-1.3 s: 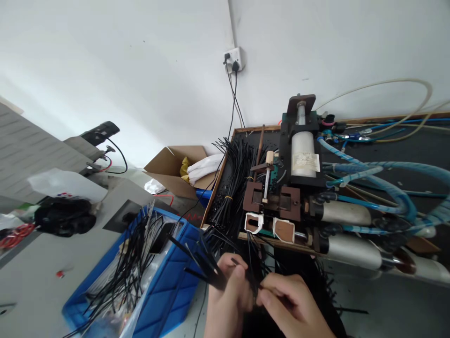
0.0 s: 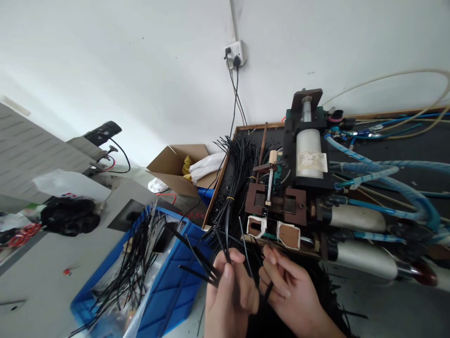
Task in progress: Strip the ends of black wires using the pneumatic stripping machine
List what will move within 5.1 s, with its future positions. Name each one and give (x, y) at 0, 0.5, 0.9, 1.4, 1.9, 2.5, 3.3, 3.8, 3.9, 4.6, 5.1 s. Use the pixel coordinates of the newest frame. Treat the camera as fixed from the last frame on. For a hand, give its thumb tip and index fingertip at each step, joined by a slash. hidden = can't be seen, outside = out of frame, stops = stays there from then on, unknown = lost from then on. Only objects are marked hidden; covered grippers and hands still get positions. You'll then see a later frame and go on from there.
bundle of black wires: (224, 280) (223, 286) (223, 295) (237, 294) (229, 285) (224, 288) (225, 290) (226, 294) (227, 293) (225, 289) (227, 280)
black wire: hidden hidden hidden (259, 267) (267, 256) (262, 256) (255, 260) hidden hidden hidden hidden
black wire: hidden hidden hidden hidden hidden hidden hidden (248, 258) (248, 260) (270, 260) (274, 252)
left hand: (227, 263)/(240, 263) (228, 268)/(233, 260) (227, 278)/(234, 282) (251, 282)/(250, 290) (225, 256)/(234, 266) (225, 263)/(227, 281) (225, 269)/(230, 279) (242, 278)/(242, 284) (246, 278)/(243, 285) (225, 270)/(243, 284) (224, 269)/(226, 264)
right hand: (275, 250)/(274, 265) (264, 260)/(259, 281) (244, 272)/(248, 289) (261, 276)/(254, 286) (269, 246)/(260, 247) (264, 243)/(256, 253) (253, 257)/(248, 270) (249, 261)/(244, 275) (248, 272)/(245, 288) (274, 257)/(268, 267) (276, 254)/(275, 285)

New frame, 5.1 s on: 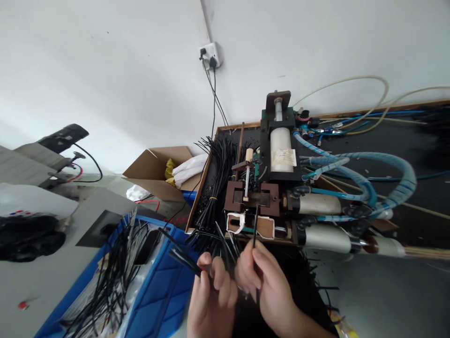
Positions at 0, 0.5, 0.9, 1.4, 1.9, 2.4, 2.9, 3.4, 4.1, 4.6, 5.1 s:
bundle of black wires: (210, 280) (205, 289) (205, 296) (207, 295) (210, 296) (210, 296) (212, 296) (211, 297) (213, 295) (224, 285) (224, 290)
left hand: (206, 270)/(209, 264) (193, 287)/(218, 285) (194, 289)/(221, 305) (199, 291)/(227, 311) (201, 290)/(225, 312) (200, 289)/(229, 313) (205, 290)/(228, 327) (204, 290)/(228, 327) (205, 288)/(232, 318) (223, 294)/(242, 305) (232, 291)/(244, 299)
right hand: (255, 247)/(255, 277) (249, 245)/(248, 265) (251, 248)/(252, 270) (253, 246)/(256, 267) (252, 247)/(254, 264) (248, 248)/(250, 266) (253, 249)/(253, 273) (246, 247)/(247, 264) (247, 246)/(248, 263) (228, 264)/(245, 294) (247, 263)/(236, 272)

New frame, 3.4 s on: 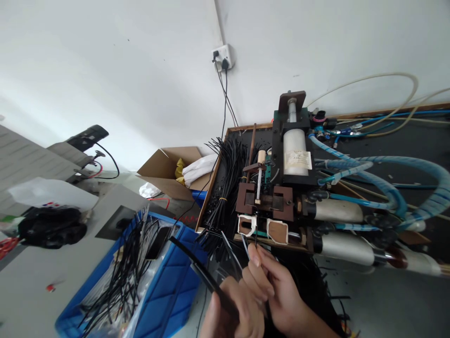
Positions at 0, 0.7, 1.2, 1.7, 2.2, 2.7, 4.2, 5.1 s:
bundle of black wires: (222, 298) (223, 296) (234, 287) (234, 292) (238, 292) (232, 291) (215, 289) (215, 292)
black wire: hidden hidden hidden (247, 271) (269, 273) (252, 281) (264, 253) (263, 255)
left hand: (215, 290)/(238, 330) (216, 289)/(243, 321) (233, 296)/(252, 309) (242, 294)/(254, 303) (230, 273)/(245, 295) (226, 281)/(245, 287) (213, 282)/(226, 304) (212, 288)/(228, 312)
right hand: (257, 250)/(258, 267) (257, 249)/(259, 267) (237, 265)/(254, 298) (258, 266)/(246, 275) (271, 272)/(260, 292) (248, 288)/(267, 318) (264, 245)/(261, 264) (262, 246)/(259, 266)

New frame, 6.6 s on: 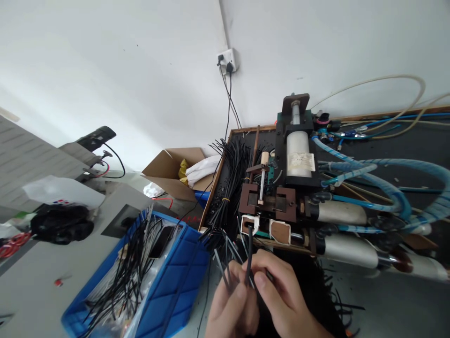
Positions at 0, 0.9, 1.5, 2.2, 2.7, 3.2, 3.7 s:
bundle of black wires: (236, 282) (235, 283) (229, 282) (230, 285) (240, 283) (254, 271) (260, 273)
black wire: (250, 261) (270, 255) (263, 263) hidden hidden hidden hidden
left hand: (241, 283)/(246, 291) (233, 270)/(256, 276) (221, 271)/(235, 284) (219, 271)/(225, 295) (215, 275)/(240, 280) (254, 281)/(262, 275) (252, 282)/(251, 300)
right hand: (257, 275)/(244, 276) (269, 259)/(261, 277) (264, 266)/(259, 290) (247, 294)/(248, 308) (264, 280)/(255, 296) (264, 271)/(259, 293) (271, 275)/(261, 298)

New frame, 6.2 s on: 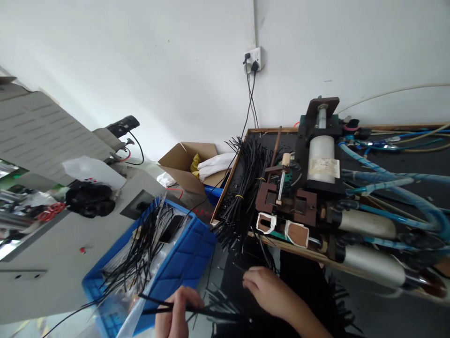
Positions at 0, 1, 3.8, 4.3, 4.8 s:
bundle of black wires: hidden (235, 291) hidden (236, 315) (233, 311)
black wire: hidden (255, 269) (282, 276) (271, 270) hidden
right hand: (246, 279)/(246, 294) (256, 274)/(252, 271) (278, 247)/(276, 262) (270, 255)/(269, 277) (261, 288)/(262, 298)

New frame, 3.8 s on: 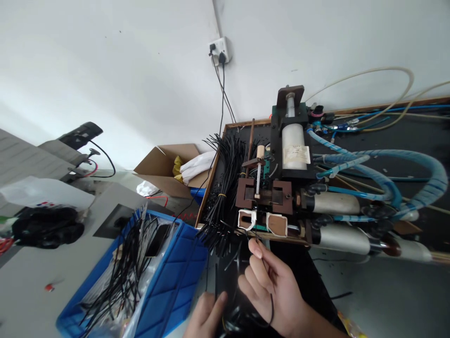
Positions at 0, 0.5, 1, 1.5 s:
bundle of black wires: hidden (232, 318) (225, 317) (219, 319)
black wire: (266, 272) (256, 268) hidden hidden
right hand: (260, 243)/(259, 259) (254, 253)/(255, 276) (253, 285)/(255, 293) (235, 312)/(238, 332)

